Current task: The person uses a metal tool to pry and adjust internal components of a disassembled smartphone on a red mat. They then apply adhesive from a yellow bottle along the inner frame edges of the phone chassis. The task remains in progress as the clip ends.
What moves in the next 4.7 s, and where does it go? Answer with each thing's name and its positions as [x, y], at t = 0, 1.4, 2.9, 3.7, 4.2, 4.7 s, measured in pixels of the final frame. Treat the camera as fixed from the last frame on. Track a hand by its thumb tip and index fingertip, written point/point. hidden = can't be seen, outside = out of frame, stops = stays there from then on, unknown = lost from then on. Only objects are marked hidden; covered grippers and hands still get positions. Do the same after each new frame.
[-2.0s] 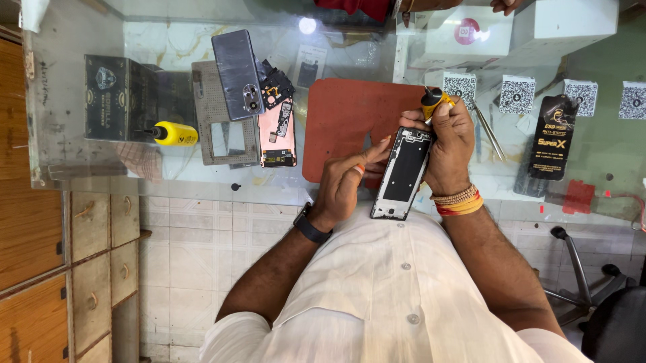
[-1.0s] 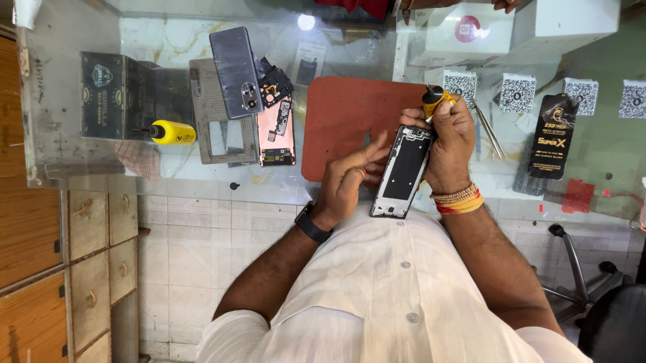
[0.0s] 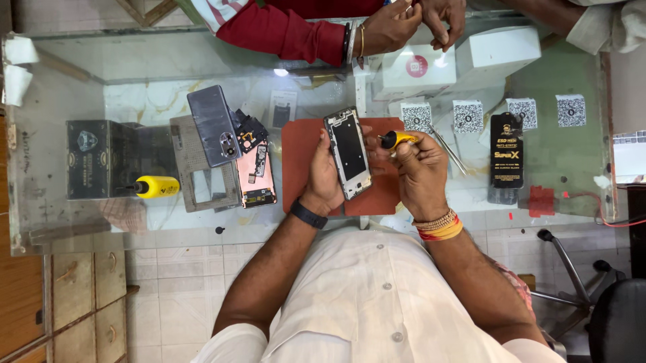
black and silver phone chassis: [348, 152] [336, 145] [342, 139] [350, 153] stops
small yellow adhesive tube: [399, 139] [378, 147] [378, 139] [355, 135] [348, 133] [345, 133]
left hand: [319, 130]/[368, 128] [305, 122]/[351, 119] [310, 110]/[353, 107] [311, 123]/[363, 117] stops
right hand: [402, 144]/[398, 135] [382, 146]/[373, 147] [379, 140]/[376, 135] [355, 136]/[355, 127] [349, 135]/[350, 126] [347, 134]/[348, 126]

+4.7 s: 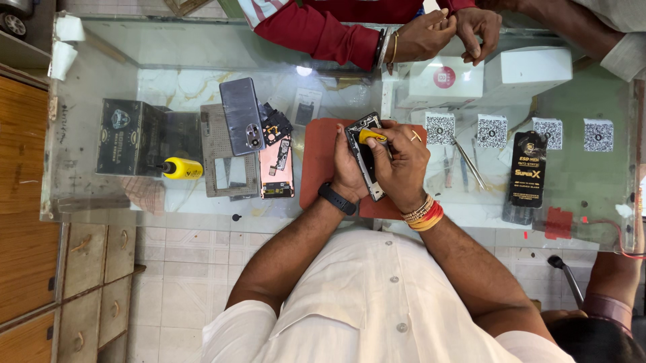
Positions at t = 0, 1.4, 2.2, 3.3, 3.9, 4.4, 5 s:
small yellow adhesive tube: [370, 136] [367, 138] [365, 140] [366, 150] [369, 156] [371, 161] [371, 166]
right hand: [372, 137]/[374, 129] [368, 141]/[372, 132] [366, 142]/[371, 137] [366, 153]/[371, 148] [369, 159]/[375, 155] [371, 164]/[376, 159] [372, 169]/[377, 165]

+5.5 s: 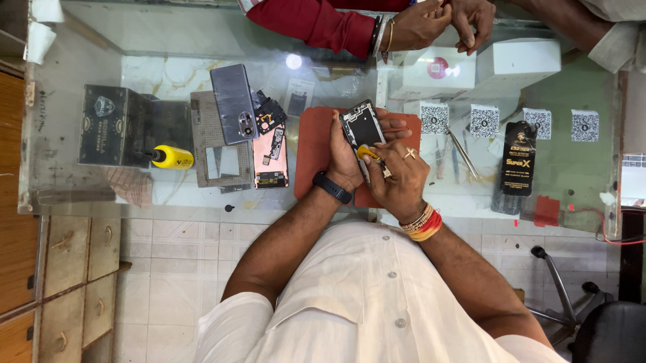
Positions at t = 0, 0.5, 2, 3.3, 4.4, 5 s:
small yellow adhesive tube: [366, 153] [369, 159] [373, 172] [376, 182] [379, 190] [383, 193]
right hand: [367, 155]/[373, 151] [369, 162]/[374, 157] [374, 175]/[380, 173] [377, 183]/[383, 181] [382, 193]/[386, 187] [384, 194]/[387, 188]

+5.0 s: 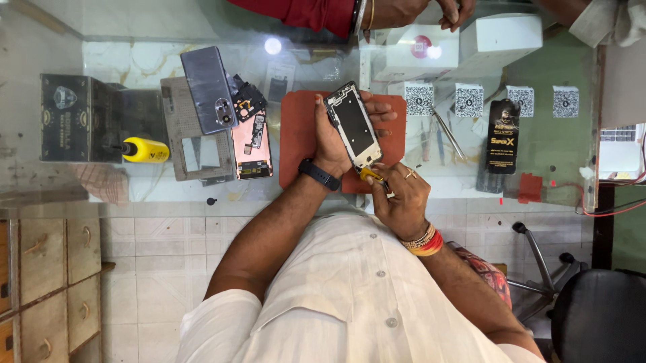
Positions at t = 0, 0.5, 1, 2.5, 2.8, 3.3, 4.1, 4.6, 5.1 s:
small yellow adhesive tube: [371, 175] [374, 180] [374, 181] [372, 179] [374, 178] [391, 167] [352, 107] [356, 107] [365, 104]
left hand: [312, 96]/[369, 96] [313, 96]/[370, 97] [309, 99]/[369, 98] [332, 87]/[386, 104] [333, 87]/[387, 101] [325, 93]/[385, 102] [313, 93]/[367, 91] [323, 84]/[367, 84] [322, 80]/[374, 87]
right hand: [373, 176]/[376, 170] [373, 179]/[376, 174] [374, 182]/[379, 177] [374, 179]/[372, 172] [376, 177]/[373, 170] [390, 169]/[393, 164] [354, 109]/[357, 100] [357, 108]/[358, 101] [365, 107]/[367, 104]

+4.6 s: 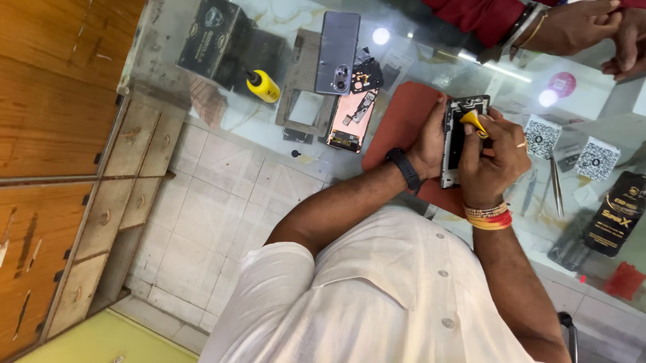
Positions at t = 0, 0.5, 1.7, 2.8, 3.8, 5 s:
left hand: [442, 88]/[490, 104] [445, 84]/[499, 109] [432, 95]/[489, 116] stops
right hand: [472, 123]/[479, 116] [480, 126]/[484, 123] [473, 130]/[484, 121] [463, 130]/[474, 120] [460, 130]/[472, 121] [464, 127]/[474, 119]

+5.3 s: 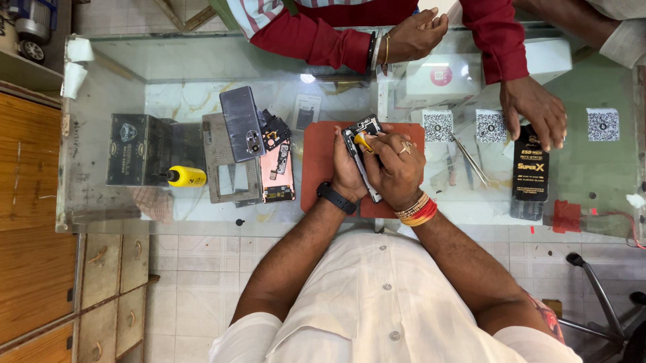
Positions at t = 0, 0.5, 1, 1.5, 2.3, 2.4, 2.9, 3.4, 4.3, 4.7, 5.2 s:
small yellow adhesive tube: [362, 141] [363, 139] [379, 135] [380, 131] [378, 132] [379, 131] [380, 130] stops
right hand: [367, 146]/[368, 138] [366, 144]/[369, 136] [380, 139]/[382, 129] [385, 137]/[387, 127] [380, 137]/[383, 130] [381, 136]/[383, 130] [383, 136]/[385, 126] [385, 137]/[388, 126] stops

